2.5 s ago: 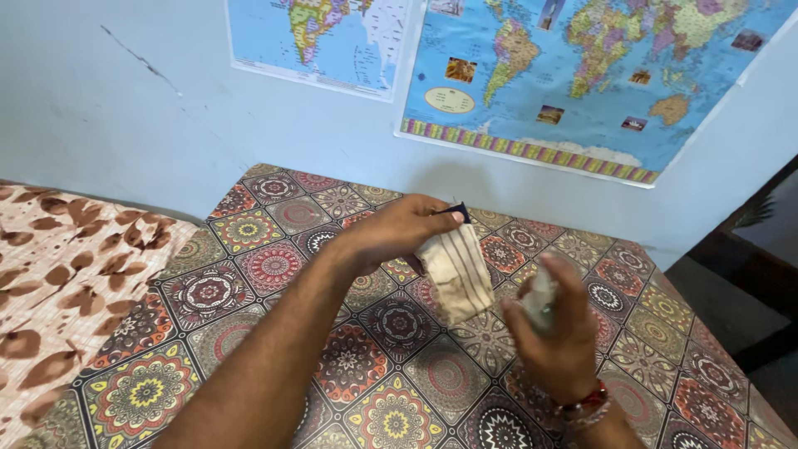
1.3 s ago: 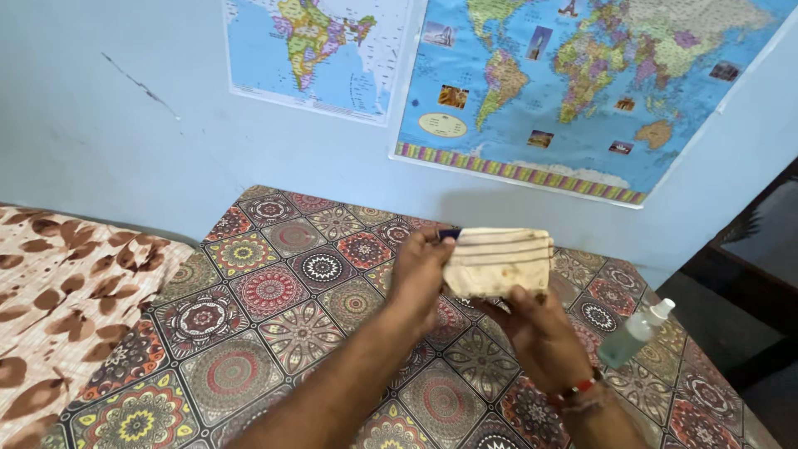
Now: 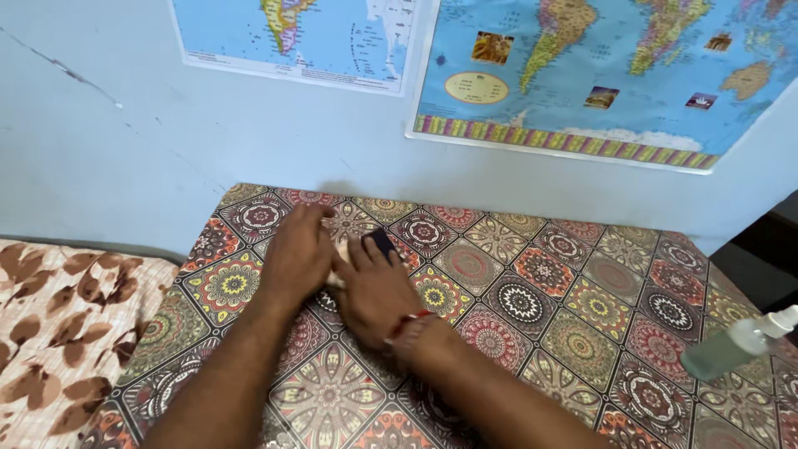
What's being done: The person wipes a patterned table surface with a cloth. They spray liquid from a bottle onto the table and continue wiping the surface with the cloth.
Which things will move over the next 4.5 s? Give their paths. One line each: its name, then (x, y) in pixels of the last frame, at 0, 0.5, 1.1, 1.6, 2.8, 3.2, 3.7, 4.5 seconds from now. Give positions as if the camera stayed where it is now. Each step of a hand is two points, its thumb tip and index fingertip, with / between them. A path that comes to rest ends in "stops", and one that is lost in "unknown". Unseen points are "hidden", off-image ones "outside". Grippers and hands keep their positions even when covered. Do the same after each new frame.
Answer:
striped beige cloth: (342, 259) (534, 220) (460, 281) (493, 212) (383, 260) (443, 387) (491, 239) (475, 332)
left hand: (327, 225)/(330, 214) (334, 240)/(323, 226) (343, 240)/(332, 228) (359, 238)/(346, 221) (350, 241)/(339, 229) (349, 240)/(341, 226) (358, 241)/(348, 226) (458, 354)/(460, 327)
right hand: (346, 283)/(343, 253) (533, 219)/(532, 226) (472, 293)/(442, 293) (490, 216)/(494, 206) (396, 267)/(397, 230) (457, 398)/(441, 350) (499, 247)/(506, 221) (459, 360)/(462, 313)

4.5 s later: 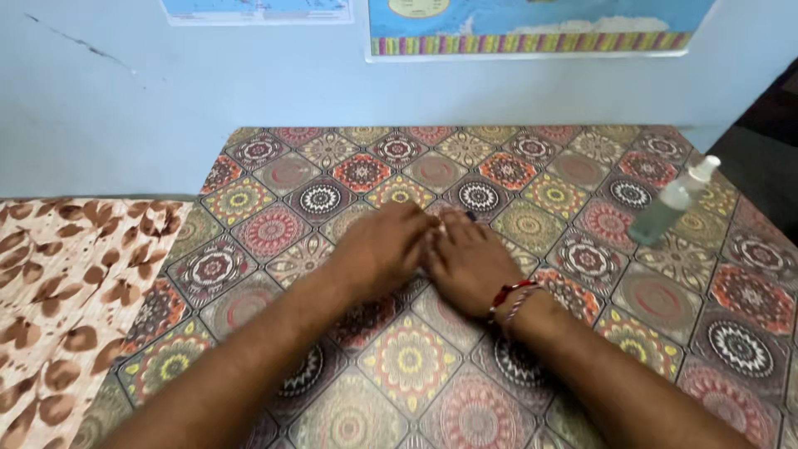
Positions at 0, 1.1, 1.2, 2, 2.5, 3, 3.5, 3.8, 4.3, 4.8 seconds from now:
striped beige cloth: (440, 229) (453, 264) (453, 274) (454, 262) (462, 228) (462, 205) (456, 245) (457, 255) (430, 271) outside
left hand: (421, 244)/(425, 224) (423, 243)/(426, 233) (429, 251)/(428, 235) (415, 242)/(414, 213) (414, 246)/(419, 206) (423, 243)/(425, 195) (409, 230)/(414, 225) (410, 263)/(429, 247) (412, 285)/(412, 288) outside
right hand: (429, 254)/(433, 219) (471, 245)/(466, 232) (470, 245)/(467, 234) (496, 219)/(494, 204) (510, 214)/(513, 196) (506, 220)/(500, 184) (482, 244)/(478, 229) (488, 271)/(463, 232) (434, 301)/(436, 249) outside/(483, 443)

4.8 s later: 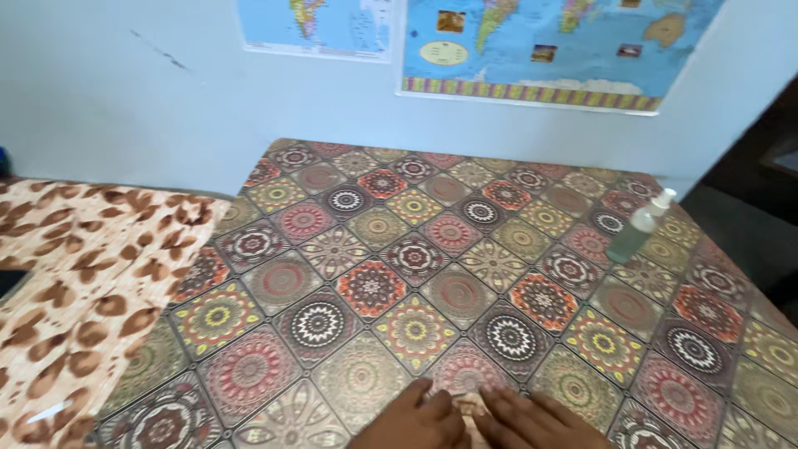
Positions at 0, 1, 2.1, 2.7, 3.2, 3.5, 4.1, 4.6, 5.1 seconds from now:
striped beige cloth: (471, 410) (423, 284) (334, 329) (380, 169) (391, 150) (397, 171) (463, 384) (501, 361) (489, 351)
left hand: (459, 443)/(451, 427) (409, 329)/(405, 298) (336, 400)/(325, 340) (382, 194)/(382, 175) (394, 166)/(390, 164) (396, 190)/(390, 190) (460, 419)/(448, 387) (497, 353)/(486, 302) (488, 285)/(480, 245)
right hand: (492, 444)/(475, 397) (427, 313)/(421, 275) (349, 363)/(333, 318) (390, 188)/(380, 162) (392, 169)/(387, 144) (405, 191)/(394, 168) (486, 420)/(467, 379) (503, 349)/(510, 296) (498, 285)/(506, 252)

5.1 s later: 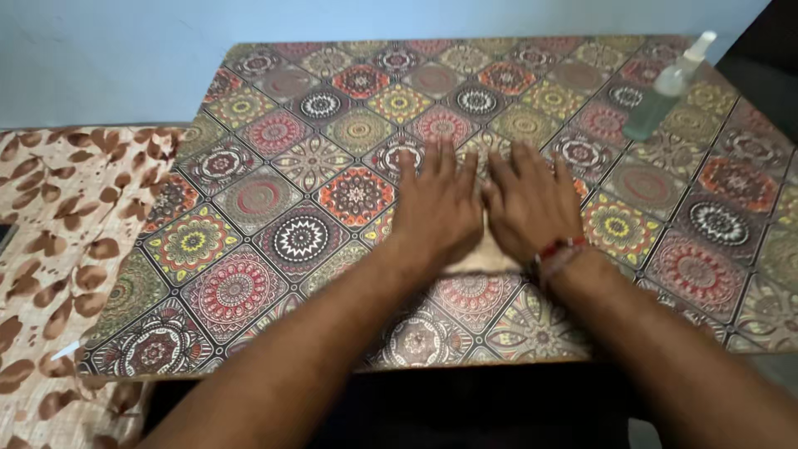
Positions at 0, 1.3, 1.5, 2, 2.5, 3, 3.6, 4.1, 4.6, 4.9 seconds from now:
striped beige cloth: (484, 256) (467, 82) (466, 78) (469, 76) (466, 90) (461, 134) (453, 292) (426, 285) (420, 138) (429, 98)
left hand: (478, 186)/(468, 144) (462, 29)/(458, 29) (461, 29)/(456, 31) (458, 35)/(451, 52) (454, 54)/(446, 70) (451, 98)/(440, 115) (447, 240)/(434, 233) (419, 229)/(409, 217) (415, 96)/(406, 92) (422, 56)/(416, 53)
right hand: (490, 186)/(498, 150) (464, 23)/(476, 27) (466, 27)/(475, 35) (465, 32)/(482, 54) (461, 46)/(481, 63) (462, 90)/(477, 107) (454, 234)/(470, 248) (434, 227)/(452, 248) (422, 93)/(440, 108) (431, 57)/(448, 71)

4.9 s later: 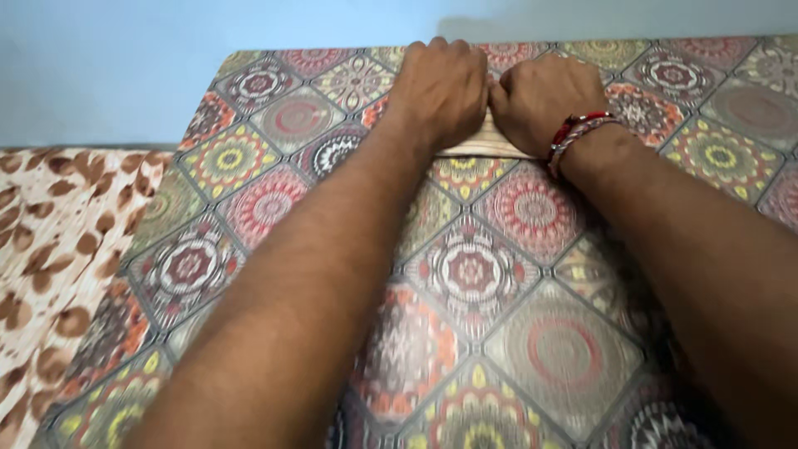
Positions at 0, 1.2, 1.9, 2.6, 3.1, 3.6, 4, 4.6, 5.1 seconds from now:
striped beige cloth: (486, 141) (480, 132) (446, 366) (372, 393) (421, 218) (450, 114) (420, 88) (415, 139) (422, 340)
left hand: (479, 81)/(470, 75) (460, 94)/(450, 104) (424, 316)/(411, 318) (352, 315)/(335, 315) unknown
right hand: (493, 84)/(516, 101) (490, 80)/(502, 99) (452, 303)/(469, 310) (378, 328)/(415, 344) unknown

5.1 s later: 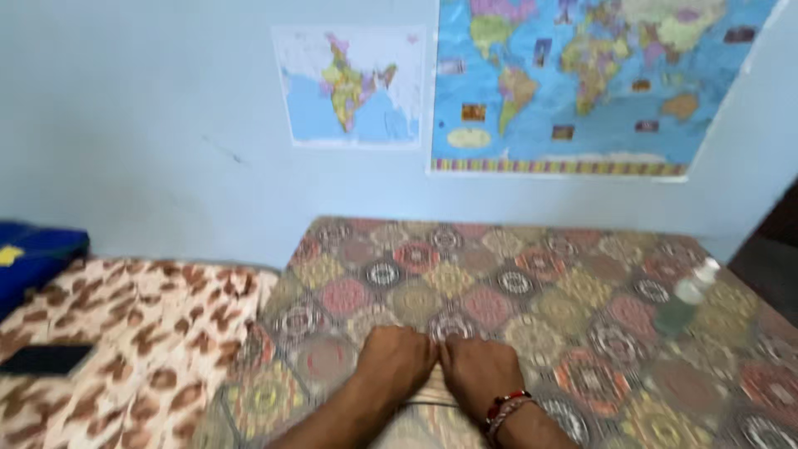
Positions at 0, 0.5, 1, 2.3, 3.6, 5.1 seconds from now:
striped beige cloth: (434, 389) outside (484, 433) (451, 251) outside (529, 270)
left hand: (424, 348)/(416, 355) (451, 430)/(435, 433) (467, 381)/(453, 380) (435, 234)/(432, 244) outside (521, 229)/(517, 228)
right hand: (442, 340)/(455, 350) (460, 413)/(481, 430) (473, 368)/(495, 376) (445, 224)/(458, 235) outside (532, 238)/(544, 244)

